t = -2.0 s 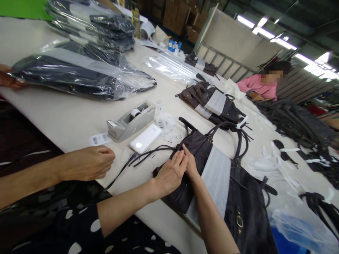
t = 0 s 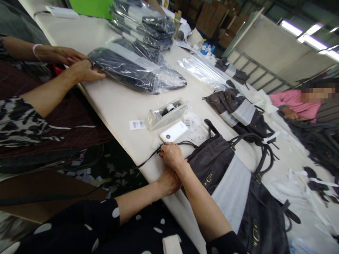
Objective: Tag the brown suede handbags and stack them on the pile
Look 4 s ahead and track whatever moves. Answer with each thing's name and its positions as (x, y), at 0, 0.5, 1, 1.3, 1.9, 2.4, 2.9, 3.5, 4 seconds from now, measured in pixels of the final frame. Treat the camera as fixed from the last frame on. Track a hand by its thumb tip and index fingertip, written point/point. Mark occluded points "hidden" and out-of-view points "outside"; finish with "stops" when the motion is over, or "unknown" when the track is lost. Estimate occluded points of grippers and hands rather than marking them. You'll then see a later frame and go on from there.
dark brown suede handbag with paper band: (233, 194) (233, 194) (234, 199) (234, 199) (234, 199) (234, 199) (234, 199) (234, 199) (225, 199)
grey barcode hang tag: hidden hidden (176, 153) (178, 153) (196, 158) (202, 186) (223, 214) (220, 175) (235, 177)
left hand: (184, 173)/(189, 159) (185, 176)/(188, 168) (164, 153)/(164, 144) (163, 151)/(164, 144) (164, 151)/(165, 143) (215, 178)/(212, 181) (244, 182)/(237, 184) (240, 150)/(238, 151) (228, 144)/(231, 144)
right hand: (161, 153)/(162, 153) (175, 152)/(175, 151) (175, 154)/(181, 153) (179, 153)/(184, 155) (200, 165)/(200, 163) (208, 193)/(207, 194) (246, 207)/(243, 194) (258, 162)/(253, 162) (243, 158)/(239, 157)

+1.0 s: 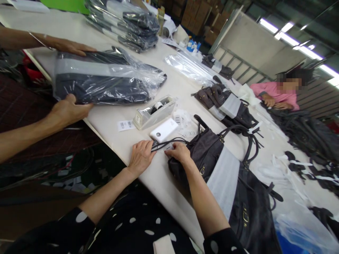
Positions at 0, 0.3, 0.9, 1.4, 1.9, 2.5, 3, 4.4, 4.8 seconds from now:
dark brown suede handbag with paper band: (224, 183) (224, 183) (224, 183) (224, 183) (224, 183) (224, 183) (218, 188) (223, 187) (224, 186)
grey barcode hang tag: (168, 150) (170, 150) (186, 152) (192, 179) (213, 202) (211, 167) (225, 167) (224, 146) (222, 146)
left hand: (155, 151)/(155, 142) (154, 149)/(155, 143) (154, 149)/(155, 141) (203, 169)/(201, 173) (230, 170)/(225, 173) (228, 141)/(226, 143) (218, 137)/(220, 136) (220, 139)/(217, 141) (219, 140)/(217, 142)
right hand: (166, 151)/(172, 150) (170, 149)/(175, 151) (190, 158)/(190, 157) (198, 185)/(197, 186) (233, 193)/(230, 181) (244, 150)/(240, 151) (232, 148)/(228, 148) (232, 152)/(229, 148) (231, 148)/(233, 144)

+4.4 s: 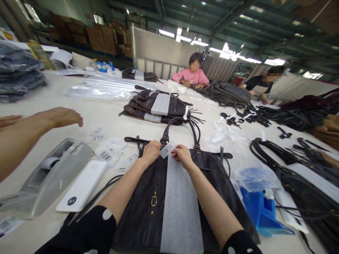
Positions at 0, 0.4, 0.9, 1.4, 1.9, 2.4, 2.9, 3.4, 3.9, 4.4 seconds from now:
dark brown suede handbag with paper band: (181, 198) (181, 197) (180, 196) (181, 195) (182, 192) (179, 189) (182, 192) stops
left hand: (159, 147)/(160, 149) (159, 147)/(160, 149) (161, 145)/(162, 148) (169, 144)/(168, 148) (168, 143)/(168, 147) (163, 144)/(164, 147) stops
right hand: (175, 151)/(173, 148) (174, 147)/(175, 141) (175, 143)/(173, 144) (176, 143)/(174, 142) (173, 137)/(173, 136) (169, 146)/(166, 147) (168, 141)/(168, 141) (168, 143)/(168, 142) (168, 143)/(168, 144) (167, 144)/(167, 145)

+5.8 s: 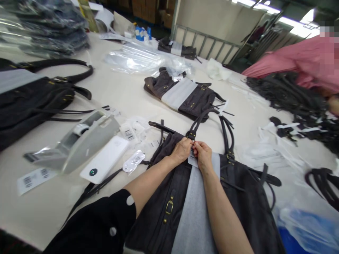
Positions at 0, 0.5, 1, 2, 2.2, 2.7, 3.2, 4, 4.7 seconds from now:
grey barcode hang tag: (193, 159) (194, 159) (190, 157) (186, 166) stops
white barcode hang tag: (134, 161) (134, 161) (134, 161) (149, 190) (164, 227) outside outside outside outside
left hand: (191, 144)/(194, 146) (190, 144)/(192, 147) (186, 147)/(193, 143) (145, 227)/(146, 206) outside outside outside outside outside
right hand: (196, 143)/(196, 145) (195, 143)/(194, 146) (188, 154)/(192, 142) outside/(154, 233) outside outside outside outside outside

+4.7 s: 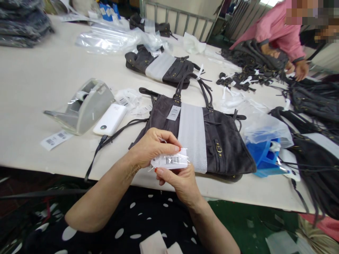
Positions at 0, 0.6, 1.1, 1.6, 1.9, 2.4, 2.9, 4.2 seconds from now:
dark brown suede handbag with paper band: (193, 138) (193, 138) (193, 138) (193, 138) (193, 138) (193, 138) (193, 138) (188, 148)
white barcode hang tag: (172, 160) (170, 160) (170, 159) (170, 159) (171, 158) (182, 149) (199, 146) (194, 116)
left hand: (181, 151)/(179, 149) (181, 150)/(178, 149) (180, 150)/(178, 149) (180, 150)/(178, 149) (180, 150)/(179, 149) (168, 141)/(166, 145) (165, 146)/(164, 150) (175, 96)/(174, 95)
right hand: (157, 170)/(158, 170) (157, 170)/(158, 169) (158, 169)/(159, 169) (158, 168)/(159, 170) (159, 167)/(160, 169) (176, 156)/(174, 156) (193, 148)/(191, 153) (188, 97)/(187, 102)

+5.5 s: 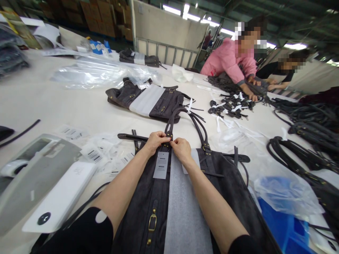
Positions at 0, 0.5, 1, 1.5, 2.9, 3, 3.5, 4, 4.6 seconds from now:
dark brown suede handbag with paper band: (185, 205) (186, 207) (185, 208) (183, 198) (183, 201) (183, 201) (183, 201) (187, 205) (187, 205)
white barcode hang tag: (186, 168) (188, 167) (190, 167) (186, 159) (174, 162) (174, 162) (173, 160) (171, 155) (167, 151)
left hand: (171, 138)/(167, 139) (168, 140)/(167, 140) (164, 141)/(168, 139) (163, 142)/(168, 140) (156, 137)/(157, 137) (156, 137)/(156, 137) (160, 134)/(159, 135) (159, 137)/(158, 137) (158, 140)/(157, 138)
right hand: (171, 141)/(173, 144) (170, 141)/(171, 140) (170, 141)/(170, 143) (166, 140)/(164, 141) (162, 139)/(159, 138) (161, 139)/(159, 138) (163, 137)/(161, 137) (167, 142)/(169, 141) (165, 148)/(167, 148)

